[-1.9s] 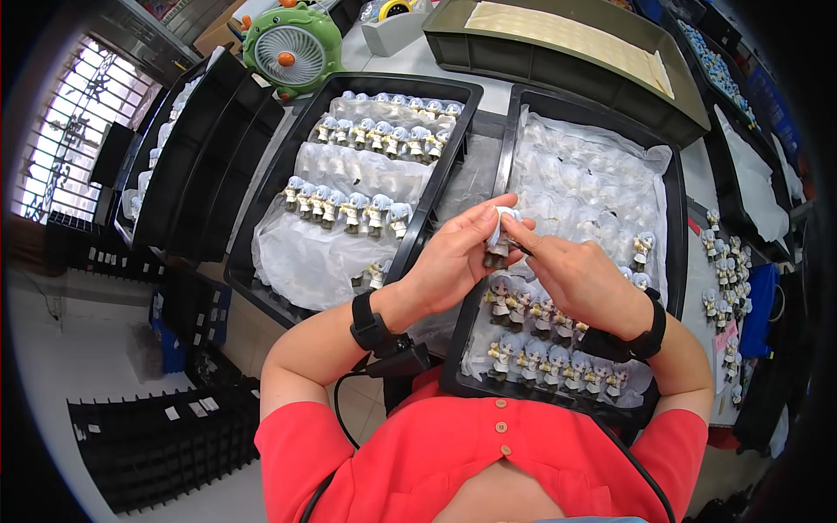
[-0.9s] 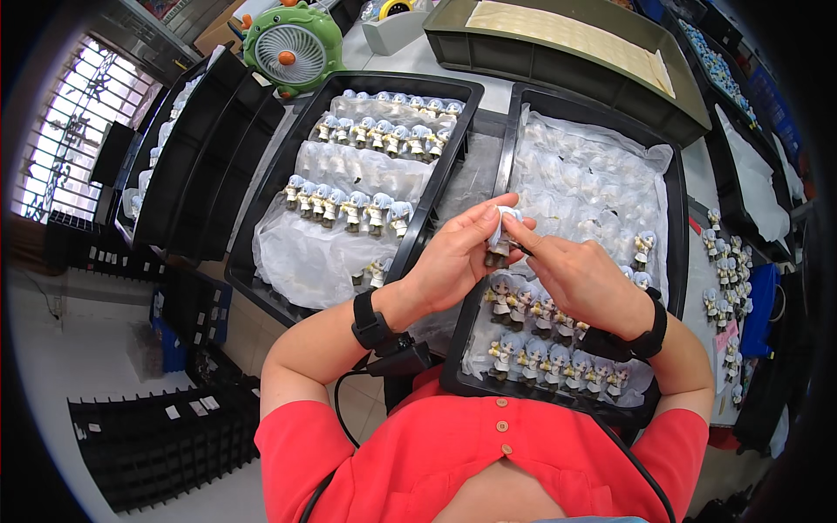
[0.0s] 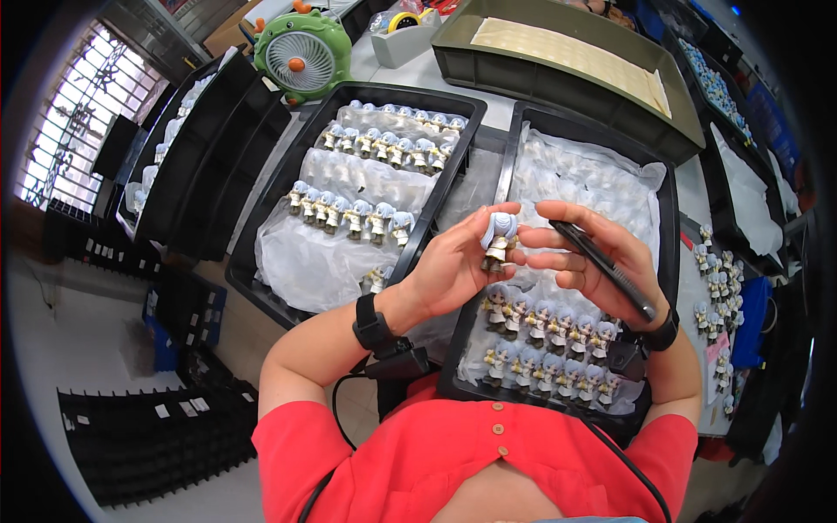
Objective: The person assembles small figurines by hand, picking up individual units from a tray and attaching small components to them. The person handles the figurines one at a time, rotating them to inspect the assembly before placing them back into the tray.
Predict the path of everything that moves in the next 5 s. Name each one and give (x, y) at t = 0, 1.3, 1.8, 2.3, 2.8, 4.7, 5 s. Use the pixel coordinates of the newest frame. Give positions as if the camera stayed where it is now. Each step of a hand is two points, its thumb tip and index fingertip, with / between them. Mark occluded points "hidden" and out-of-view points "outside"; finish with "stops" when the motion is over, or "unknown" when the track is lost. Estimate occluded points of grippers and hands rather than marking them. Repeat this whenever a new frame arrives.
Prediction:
black pen-shaped tool: (603, 268) (558, 303) (561, 294) stops
left hand: (482, 208)/(516, 208) (496, 222)/(517, 230) stops
right hand: (592, 225)/(542, 201) (521, 285)/(521, 268) stops

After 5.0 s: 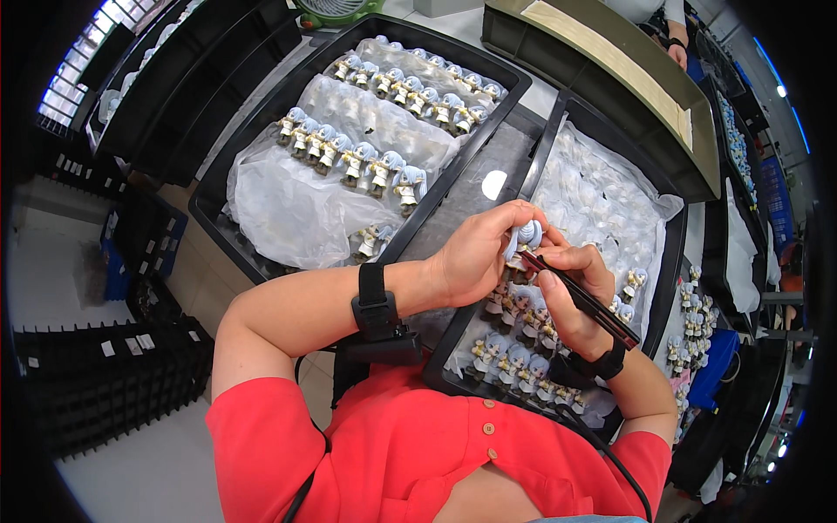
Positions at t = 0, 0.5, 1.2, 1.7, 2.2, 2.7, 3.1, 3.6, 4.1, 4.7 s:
black pen-shaped tool: (579, 299) (582, 297) (580, 299) (580, 299) (580, 298) (581, 297) (581, 297) (580, 297) (591, 296) (620, 328)
left hand: (527, 206)/(550, 224) (528, 207)/(550, 227) (527, 206)/(551, 224) (525, 206)/(550, 225) (526, 206)/(551, 225) (526, 206)/(550, 225) (528, 207)/(551, 228) (526, 206)/(549, 225) (524, 205)/(547, 224) (513, 189)/(539, 205)
right hand: (540, 277)/(547, 262) (543, 279)/(551, 263) (540, 276)/(547, 262) (539, 278)/(546, 263) (540, 279)/(547, 261) (541, 278)/(549, 262) (541, 277)/(547, 263) (541, 277)/(547, 260) (552, 277)/(562, 258) (579, 320)/(584, 255)

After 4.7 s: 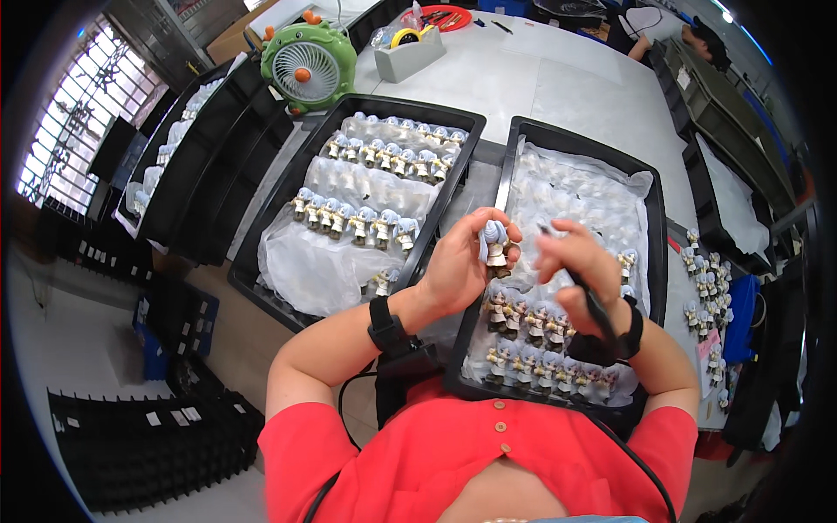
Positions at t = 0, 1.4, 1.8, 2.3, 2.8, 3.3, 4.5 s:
blue-haired figurine: (496, 247) (505, 229) (515, 226) (506, 228) (505, 229) (505, 230) hidden
black pen-shaped tool: (586, 293) (576, 272) (592, 261) (580, 283) stops
left hand: (481, 214)/(505, 220) (489, 222)/(502, 213) (510, 235)/(509, 212) (515, 249)/(498, 221) stops
right hand: (547, 296)/(535, 244) (540, 257)/(539, 228) (558, 245)/(557, 219) (540, 260)/(542, 244) stops

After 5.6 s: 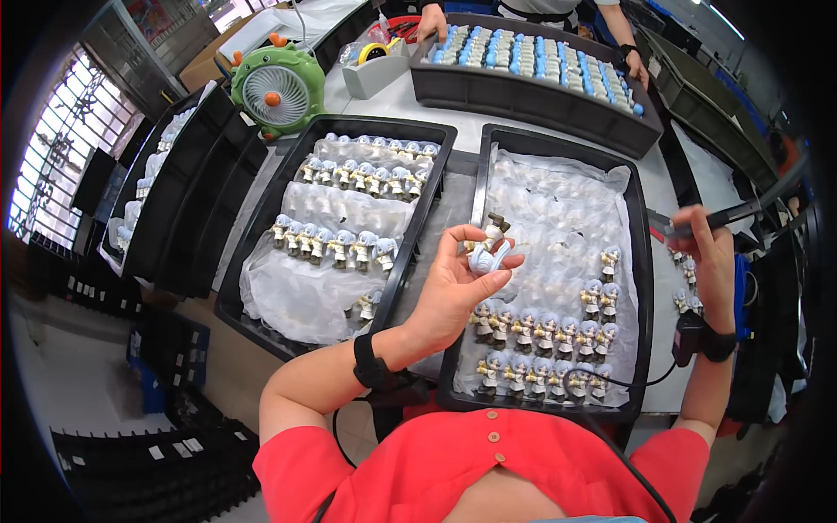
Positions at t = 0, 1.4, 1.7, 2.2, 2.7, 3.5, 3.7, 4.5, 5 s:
blue-haired figurine: (488, 246) (330, 396) (316, 318) (333, 279) (330, 281) hidden hidden hidden hidden
blue-haired figurine: (481, 322) (481, 322) (481, 322) (481, 322) (481, 322) (483, 314) (491, 304) (496, 266) (502, 266)
thin white liner sheet: (303, 295) (272, 307) (303, 244) (313, 241) (311, 249) (320, 275) stops
left hand: (504, 271)/(486, 236) (347, 419)/(354, 385) (331, 333)/(328, 310) (342, 290)/(333, 260) (335, 283)/(329, 266) (371, 271)/(362, 259) (452, 272)/(450, 256) (496, 276)/(492, 238) (493, 262)/(492, 238)
right hand: (693, 209)/(677, 225) (355, 308)/(339, 304) (372, 211)/(367, 188) (387, 211)/(383, 185) (410, 207)/(398, 178) (493, 337)/(490, 290) (494, 331)/(490, 280) (502, 301)/(504, 238) (506, 305)/(503, 236)

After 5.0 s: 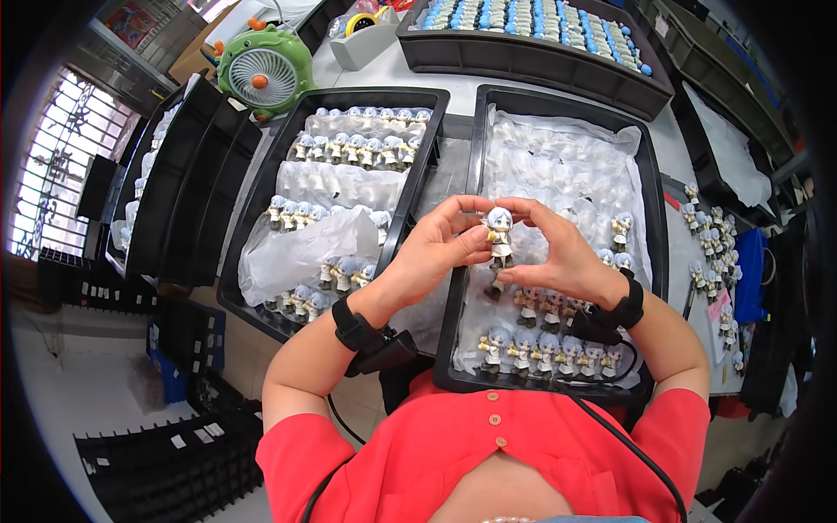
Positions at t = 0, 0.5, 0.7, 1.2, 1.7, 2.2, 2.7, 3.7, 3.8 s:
blue-haired figurine: (500, 237) (502, 240) (498, 248) (500, 237) (498, 236) (461, 248) hidden hidden hidden
thin white liner sheet: (306, 251) (306, 251) (306, 251) (306, 251) (306, 251) (306, 251) (313, 257) (326, 208) (326, 208)
left hand: (490, 233)/(490, 206) (490, 228)/(499, 214) (493, 230)/(514, 216) (482, 215)/(513, 207) (475, 212)/(510, 201) (467, 233)/(484, 215) (314, 275)/(312, 250) (273, 225)/(273, 206) (270, 217)/(272, 201)
right hand: (507, 278)/(501, 204) (505, 271)/(504, 197) (500, 280)/(496, 204) (498, 279)/(502, 198) (503, 274)/(505, 199) (513, 263)/(509, 209) (517, 248)/(510, 207) (508, 262)/(498, 241) (508, 263)/(499, 242)

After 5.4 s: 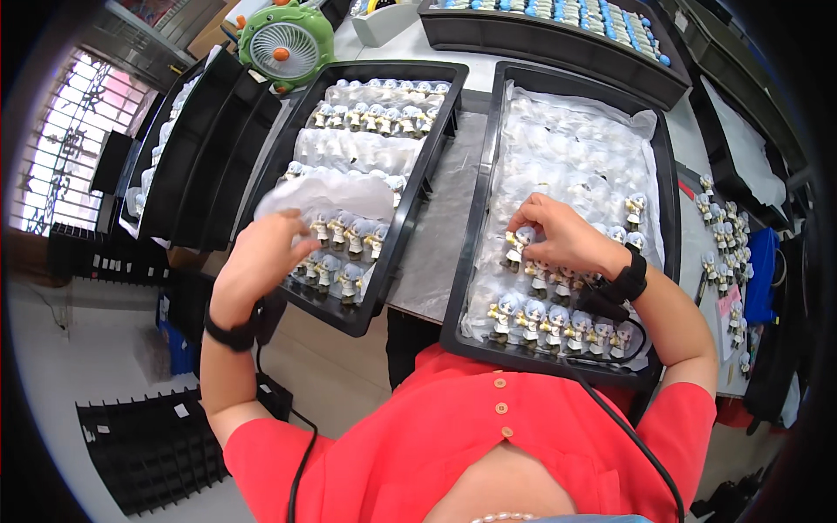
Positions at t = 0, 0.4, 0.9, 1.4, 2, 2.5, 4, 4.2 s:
blue-haired figurine: (518, 247) (523, 210) (525, 199) (519, 200) (521, 184) (524, 183) (528, 196) (526, 197)
thin white liner sheet: (327, 196) (306, 230) stops
left hand: (314, 243)/(302, 236) (485, 220)/(490, 177) (517, 198)/(514, 175) (520, 194)/(512, 177) (519, 206)/(518, 162) (515, 202)/(515, 164) (520, 200)/(531, 165) (526, 216)/(534, 150)
right hand: (530, 253)/(516, 229) (536, 215)/(521, 182) (536, 200)/(522, 170) (532, 207)/(520, 170) (532, 204)/(530, 164) (535, 205)/(532, 168) (538, 208)/(526, 165) (536, 218)/(532, 156)

